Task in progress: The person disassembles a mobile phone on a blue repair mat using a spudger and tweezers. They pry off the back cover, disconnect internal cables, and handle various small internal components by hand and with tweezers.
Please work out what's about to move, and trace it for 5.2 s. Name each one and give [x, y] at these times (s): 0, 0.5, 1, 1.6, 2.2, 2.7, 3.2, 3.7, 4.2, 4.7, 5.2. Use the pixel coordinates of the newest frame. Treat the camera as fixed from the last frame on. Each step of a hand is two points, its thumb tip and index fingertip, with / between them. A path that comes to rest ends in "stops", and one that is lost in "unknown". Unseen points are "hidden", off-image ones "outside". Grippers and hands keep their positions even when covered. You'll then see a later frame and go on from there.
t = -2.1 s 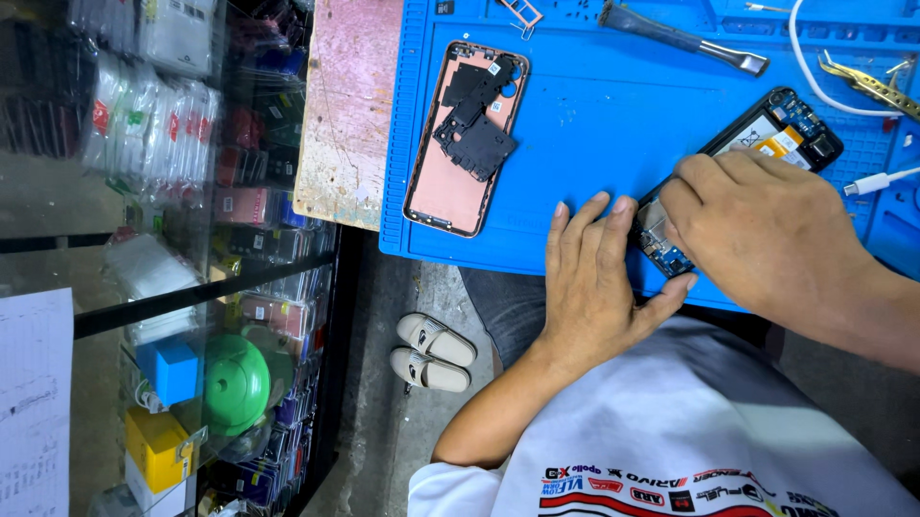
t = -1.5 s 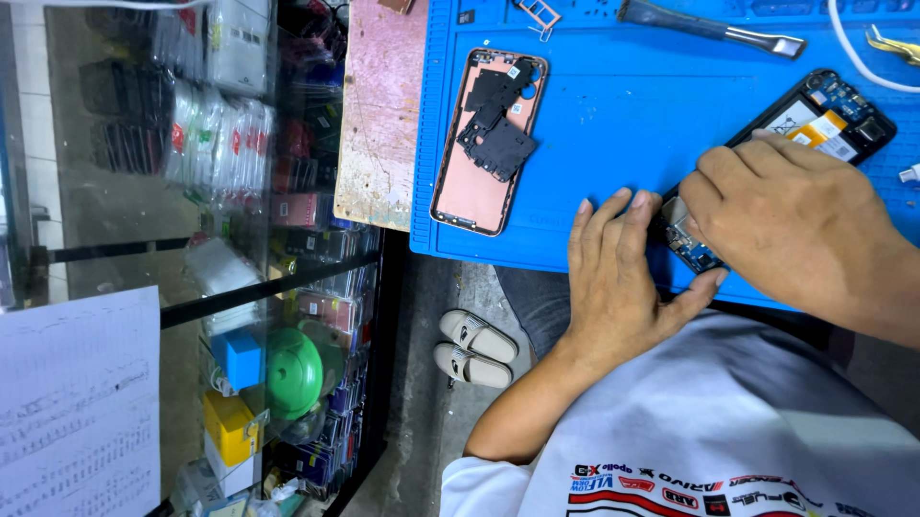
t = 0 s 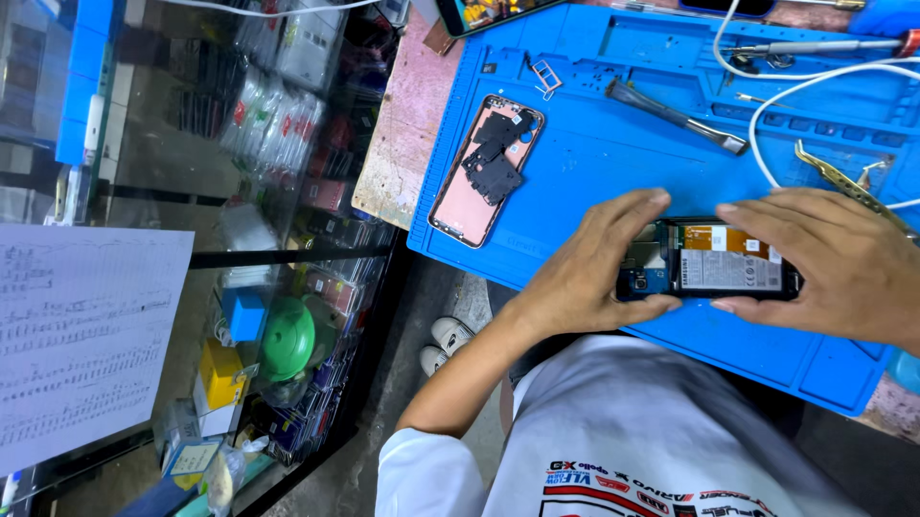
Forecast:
opened phone body with battery: [712, 260] [722, 241] [757, 204] [749, 225] [658, 206] [668, 212] [688, 220] [675, 234] [684, 260] stops
display panel with orange flex cable: hidden hidden [696, 215] [696, 231] [649, 237] [613, 241] hidden hidden hidden hidden hidden
left hand: [674, 309]/[659, 197] [668, 291]/[612, 169] [704, 247]/[638, 151] [726, 287]/[658, 154] [552, 186]/[616, 130] [662, 227]/[686, 199] [720, 278]/[707, 197] [703, 276]/[613, 160] [722, 302]/[641, 181] [715, 312]/[716, 221] [720, 315]/[680, 203]
right hand: [722, 300]/[727, 205] [734, 294]/[766, 190] [769, 269]/[832, 153] [767, 307]/[820, 173] [715, 311]/[807, 172] [732, 296]/[775, 210] [766, 304]/[776, 211] [794, 248]/[809, 222] [782, 243]/[789, 225] [767, 242]/[773, 220] [767, 241]/[777, 216]

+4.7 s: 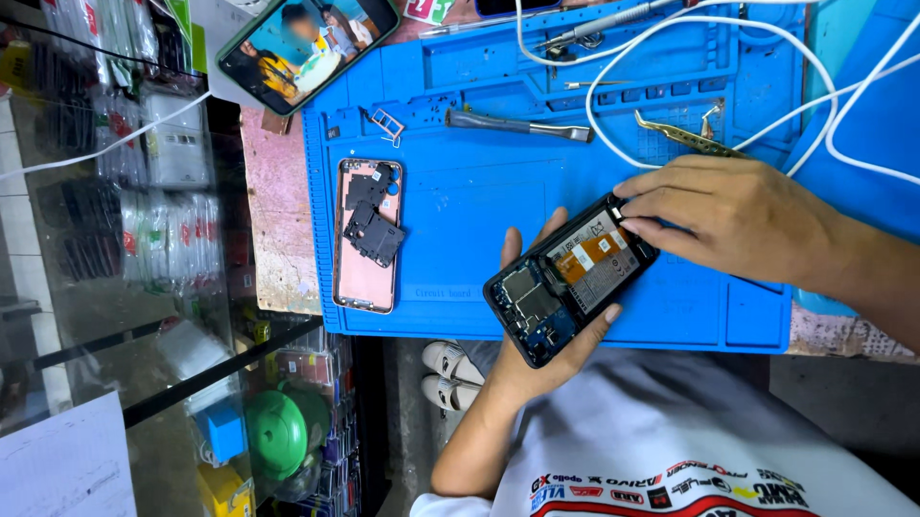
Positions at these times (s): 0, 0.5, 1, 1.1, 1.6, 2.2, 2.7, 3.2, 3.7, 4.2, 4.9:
opened phone body with battery: [572, 280] [576, 279] [579, 281] [582, 285] [591, 285] [568, 273] [585, 258] [596, 259] [594, 267] [573, 263] [563, 259]
display panel with orange flex cable: hidden hidden hidden hidden hidden hidden hidden [498, 276] [526, 322] hidden hidden
left hand: [619, 311]/[583, 232] [624, 313]/[546, 225] [630, 314]/[558, 225] [641, 314]/[555, 218] [636, 315]/[526, 237] [605, 317]/[500, 213] [608, 307]/[491, 214] [608, 317]/[546, 230] [623, 329]/[573, 243] [575, 287]/[539, 206] [559, 281]/[549, 209]
right hand: [636, 234]/[632, 213] [636, 232]/[633, 209] [634, 228]/[634, 208] [634, 230]/[634, 211] [638, 220]/[634, 199] [652, 307]/[608, 189] [667, 299]/[628, 184] [675, 325]/[632, 242] [666, 334]/[619, 221] [633, 313]/[658, 198] [627, 312]/[657, 208]

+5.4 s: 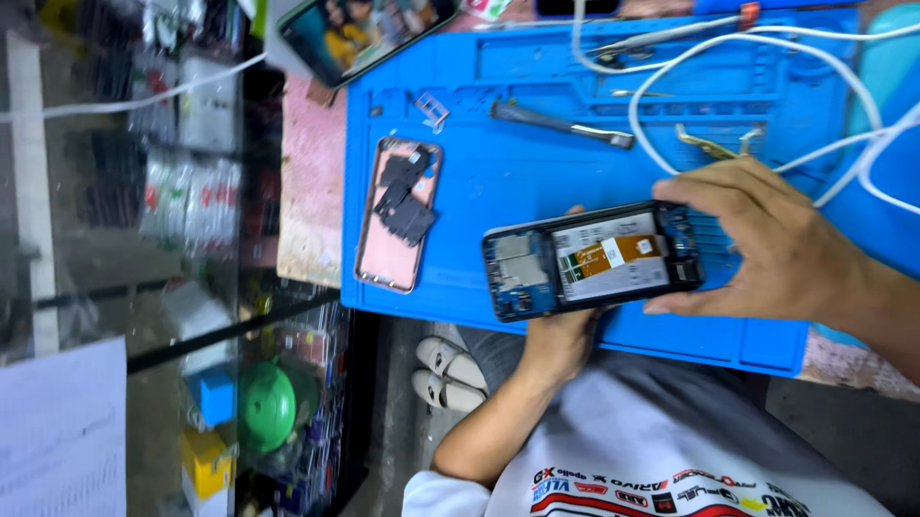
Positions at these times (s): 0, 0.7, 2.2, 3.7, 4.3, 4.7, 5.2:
opened phone body with battery: [592, 260] [583, 276] [612, 287] [828, 131] [743, 207] [637, 250] [616, 268]
display panel with orange flex cable: hidden hidden [641, 225] [654, 262] [391, 235] [339, 230] [345, 216]
left hand: [605, 290]/[573, 220] [600, 325]/[562, 230] [611, 332]/[597, 230] [617, 326]/[595, 225] [396, 285]/[305, 258] [353, 261]/[277, 247] [374, 254]/[301, 232]
right hand: [657, 305]/[665, 200] [633, 316]/[615, 225] [697, 281]/[662, 257] [868, 255]/[861, 253] [831, 239]/[793, 222] [721, 279]/[695, 261] [693, 286]/[671, 276]

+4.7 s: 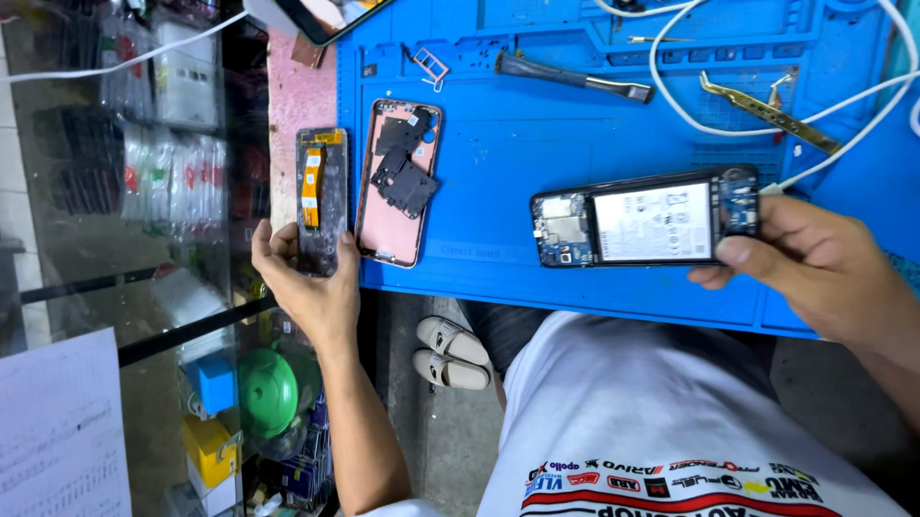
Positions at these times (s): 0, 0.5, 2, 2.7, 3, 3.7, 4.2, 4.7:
opened phone body with battery: [644, 218] [621, 237] [596, 212] [597, 220] stops
gold tweezers: [769, 115] [769, 115] [642, 179] [631, 181] [631, 182] [631, 199] stops
left hand: [344, 237]/[262, 223] [364, 228]/[284, 205] [607, 234]/[615, 192] [596, 232]/[607, 195] [602, 233]/[607, 195] [609, 231]/[609, 201] stops
right hand: [734, 246]/[706, 228] [704, 254]/[680, 244] [701, 244]/[693, 204] [673, 184]/[686, 172] [673, 189]/[690, 174] [666, 197]/[683, 184] stops

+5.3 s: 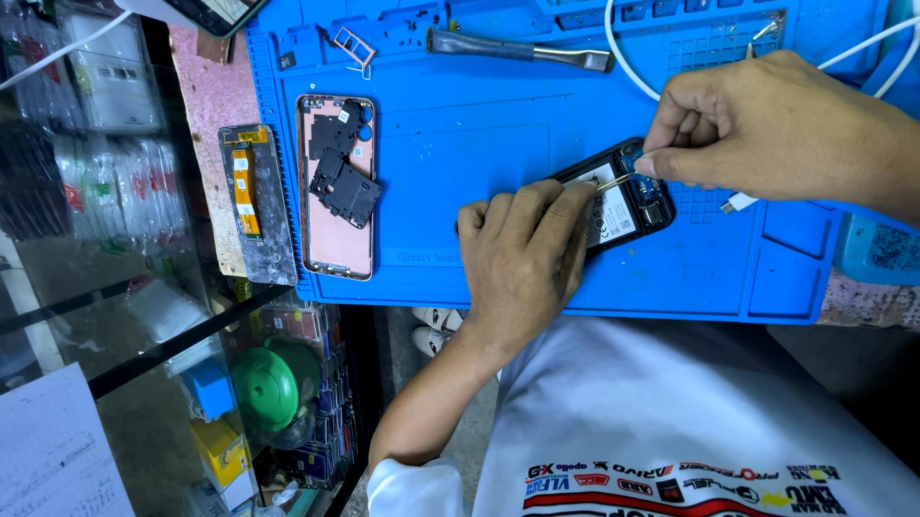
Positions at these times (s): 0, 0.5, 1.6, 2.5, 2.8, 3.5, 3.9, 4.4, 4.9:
gold tweezers: [604, 187] [604, 188] [585, 228] [509, 259] [510, 261] [513, 265] [511, 264] stops
left hand: [588, 209]/[587, 180] [587, 211]/[583, 183] [564, 250]/[569, 218] [549, 284]/[496, 216] stops
right hand: [656, 167]/[671, 150] [661, 168]/[677, 153] [660, 165]/[666, 148] [521, 182]/[527, 172] [525, 178]/[530, 171] [516, 190]/[519, 174] [538, 181]/[534, 164] [640, 138]/[646, 117] [664, 206]/[632, 164]

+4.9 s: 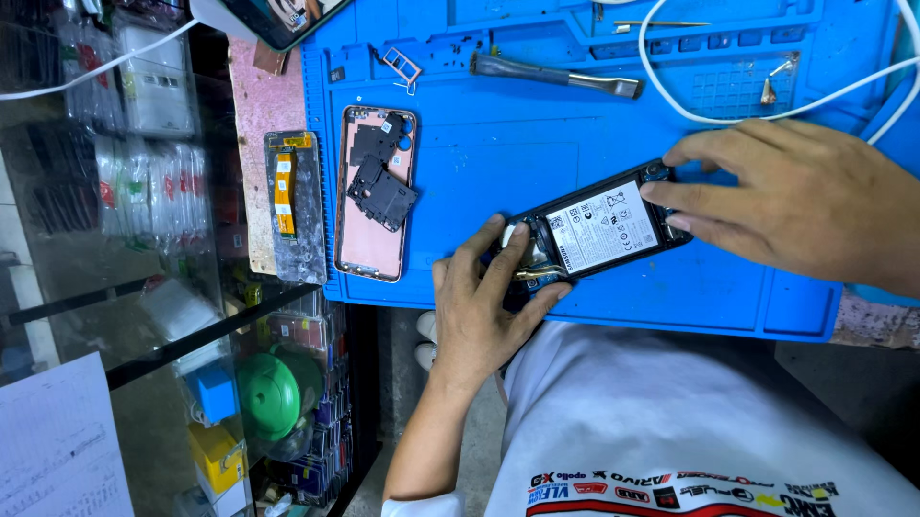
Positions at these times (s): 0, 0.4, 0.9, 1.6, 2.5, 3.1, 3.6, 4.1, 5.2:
opened phone body with battery: [592, 233] [594, 233] [593, 232] [594, 229] [593, 227] [597, 243] [620, 239] [598, 178] [582, 210]
gold tweezers: [529, 274] [529, 276] [529, 278] [531, 277] [530, 278] [533, 284] [488, 110] [470, 56] [470, 56]
left hand: [566, 297]/[519, 233] [567, 299]/[520, 234] [563, 296]/[518, 232] [565, 296]/[517, 230] [565, 295]/[508, 231] [562, 314]/[515, 233] [488, 170]/[471, 121] [539, 194]/[549, 142] [577, 274]/[586, 221]
right hand: [685, 232]/[656, 190] [696, 248]/[668, 205] [665, 193]/[681, 167] [667, 194]/[682, 165] [680, 187]/[686, 165] [646, 266]/[636, 183] [638, 296]/[645, 187] [666, 283]/[686, 196] [661, 257]/[661, 217]

